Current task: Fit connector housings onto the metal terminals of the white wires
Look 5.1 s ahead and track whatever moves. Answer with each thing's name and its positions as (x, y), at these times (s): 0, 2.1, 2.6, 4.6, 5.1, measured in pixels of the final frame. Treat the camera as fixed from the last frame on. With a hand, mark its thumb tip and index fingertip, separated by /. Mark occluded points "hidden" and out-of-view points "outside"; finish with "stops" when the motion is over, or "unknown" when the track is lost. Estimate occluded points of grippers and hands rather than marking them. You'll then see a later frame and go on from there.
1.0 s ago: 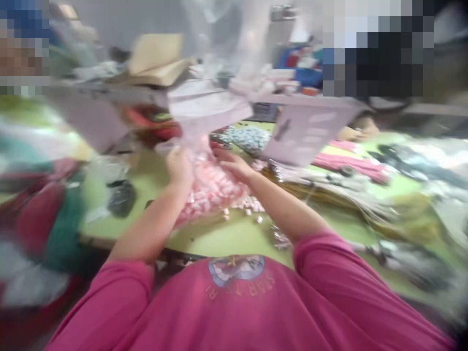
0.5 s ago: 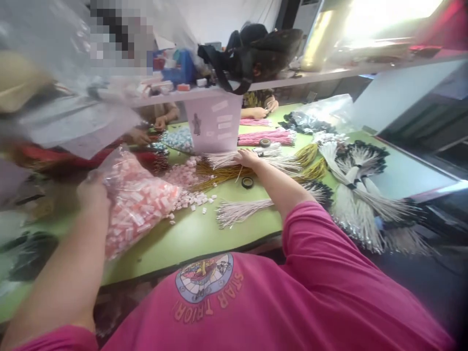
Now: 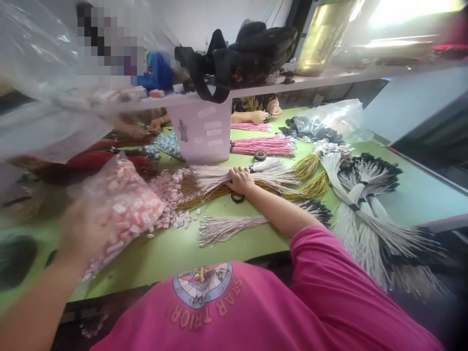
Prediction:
clear bag of orange-white connector housings: (118, 207) (107, 205) (106, 208) hidden (114, 199)
thick white wire bundle: (245, 177) (241, 178) (241, 178) (238, 173) (231, 162)
left hand: (118, 217)/(103, 204) (113, 245)/(118, 237) (104, 232)/(105, 216) unknown
right hand: (225, 183)/(230, 175) (136, 224)/(137, 223) (117, 238)/(117, 238) (246, 183)/(232, 167) (244, 171)/(242, 167)

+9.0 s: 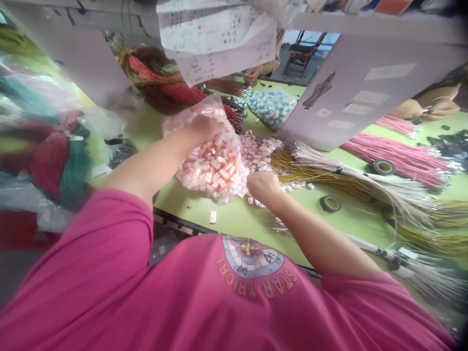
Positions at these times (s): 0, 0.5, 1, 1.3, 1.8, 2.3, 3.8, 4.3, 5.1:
white wire bundle with black connectors: (380, 253) (380, 253) (380, 253) (380, 253) (380, 253) (356, 267) (345, 268) stops
orange-white connector housing: hidden (241, 231) (241, 231) (241, 231) (241, 231) (245, 227) (273, 219) (273, 222) (270, 224)
single white wire: hidden hidden hidden hidden hidden hidden (320, 261) (310, 250) (308, 247)

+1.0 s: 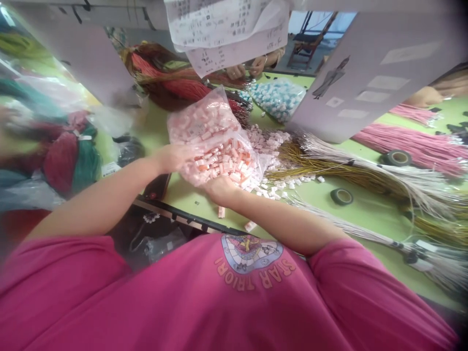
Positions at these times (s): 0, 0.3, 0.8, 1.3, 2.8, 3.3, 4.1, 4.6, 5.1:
white wire bundle with black connectors: (391, 248) (391, 248) (391, 248) (377, 267) (359, 262) stops
orange-white connector housing: (250, 225) (250, 225) (250, 225) (254, 221) (283, 213) (284, 216) (280, 218) (334, 195) (334, 195)
single white wire: hidden hidden hidden hidden (339, 253) (326, 242) (325, 239) (330, 231) (346, 228)
right hand: (212, 190)/(208, 191) (214, 191)/(212, 193) (332, 230)/(333, 207) (322, 241)/(318, 233) (289, 234)/(281, 231) (293, 217)/(288, 219) (285, 219)/(280, 222) (330, 205)/(325, 201) (279, 213)/(278, 217)

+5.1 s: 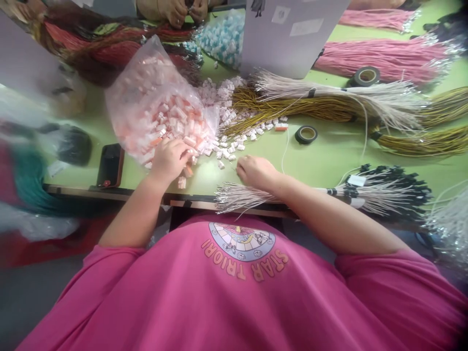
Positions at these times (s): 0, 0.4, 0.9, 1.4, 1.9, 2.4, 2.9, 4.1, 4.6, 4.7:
orange-white connector housing: (186, 156) (233, 166) (230, 166) (234, 169) (235, 172) (234, 174) (290, 119) (295, 123) stops
single white wire: hidden (252, 160) (253, 164) (253, 171) (251, 172) (248, 173) (295, 169) (286, 154) stops
left hand: (191, 152)/(192, 153) (237, 161)/(237, 158) (230, 159)/(232, 161) (240, 169)/(237, 164) (241, 172)/(241, 169) (241, 176)/(241, 171) (189, 155)/(189, 148) (238, 169)/(238, 163) (238, 172)/(238, 166) (239, 174)/(238, 168)
right hand: (238, 167)/(240, 172) (247, 164)/(242, 160) (244, 168)/(238, 167) (247, 170)/(244, 175) (244, 174)/(241, 177) (244, 173)/(242, 177) (300, 129)/(297, 127) (244, 169)/(241, 174) (243, 171)/(241, 179) (242, 171)/(240, 178)

